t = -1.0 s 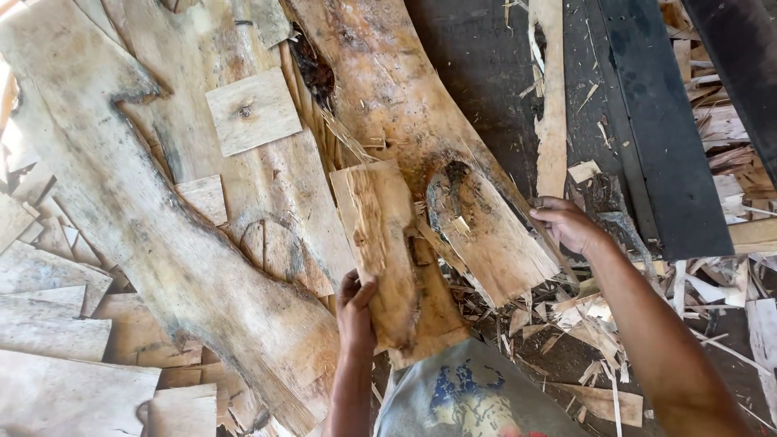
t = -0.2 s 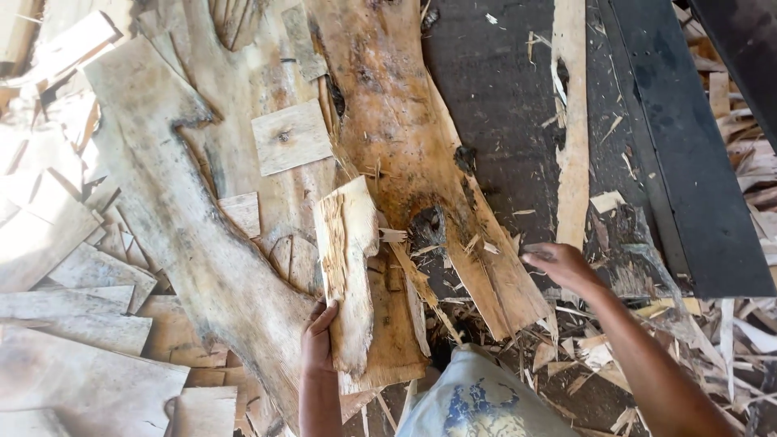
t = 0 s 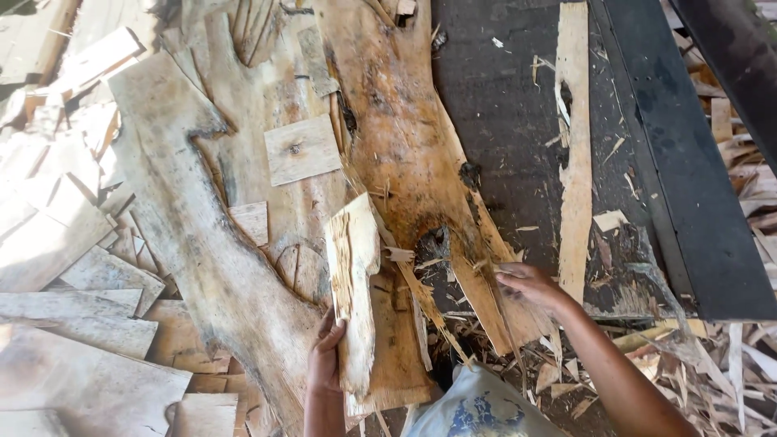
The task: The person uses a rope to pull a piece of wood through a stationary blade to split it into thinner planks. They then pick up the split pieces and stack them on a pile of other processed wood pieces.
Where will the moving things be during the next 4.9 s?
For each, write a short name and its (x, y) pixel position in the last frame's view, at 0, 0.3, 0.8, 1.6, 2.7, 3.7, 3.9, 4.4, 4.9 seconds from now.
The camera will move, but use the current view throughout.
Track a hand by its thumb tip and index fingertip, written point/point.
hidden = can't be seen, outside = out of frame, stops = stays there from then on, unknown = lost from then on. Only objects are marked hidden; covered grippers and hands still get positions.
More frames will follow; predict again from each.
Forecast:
short splintered wood piece: (353, 289) (353, 300) (343, 303) (301, 316) stops
large forked orange-brown veneer sheet: (398, 146) (402, 152) (410, 137) (600, 88) (552, 139) (561, 129) stops
long thin wood splinter: (409, 277) (409, 277) (409, 277) (393, 225) (419, 203) (366, 416) (366, 416) (366, 416) hidden
long veneer sheet with dark bark edge: (456, 148) (456, 148) (456, 148) (456, 148) (456, 148) (456, 148) (456, 148) (425, 128) (421, 130)
left hand: (344, 324)/(341, 304) (345, 335)/(341, 313) (340, 334)/(334, 324) (467, 269)/(420, 257) (454, 271)/(421, 264) (417, 377)/(396, 358) (439, 262)/(423, 254) (442, 203)/(442, 201) (428, 205)/(430, 202)
right hand: (499, 277)/(495, 270) (489, 270)/(500, 255) (491, 240)/(501, 216) (682, 195)/(688, 177) (475, 265)/(482, 242) (455, 306)/(447, 275) (462, 285)/(457, 249) (447, 230)/(462, 201) (438, 243)/(455, 204)

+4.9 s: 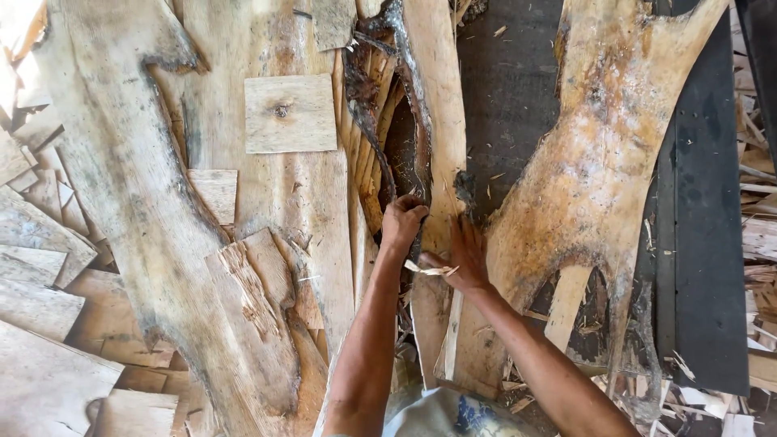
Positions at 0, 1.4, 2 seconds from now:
long veneer sheet with dark bark edge: (446, 127) (455, 87) (447, 87)
left hand: (423, 209)/(425, 204) (437, 98)/(429, 98) (381, 125)/(356, 96)
right hand: (423, 256)/(453, 215) (458, 248)/(466, 210) (448, 250)/(461, 216)

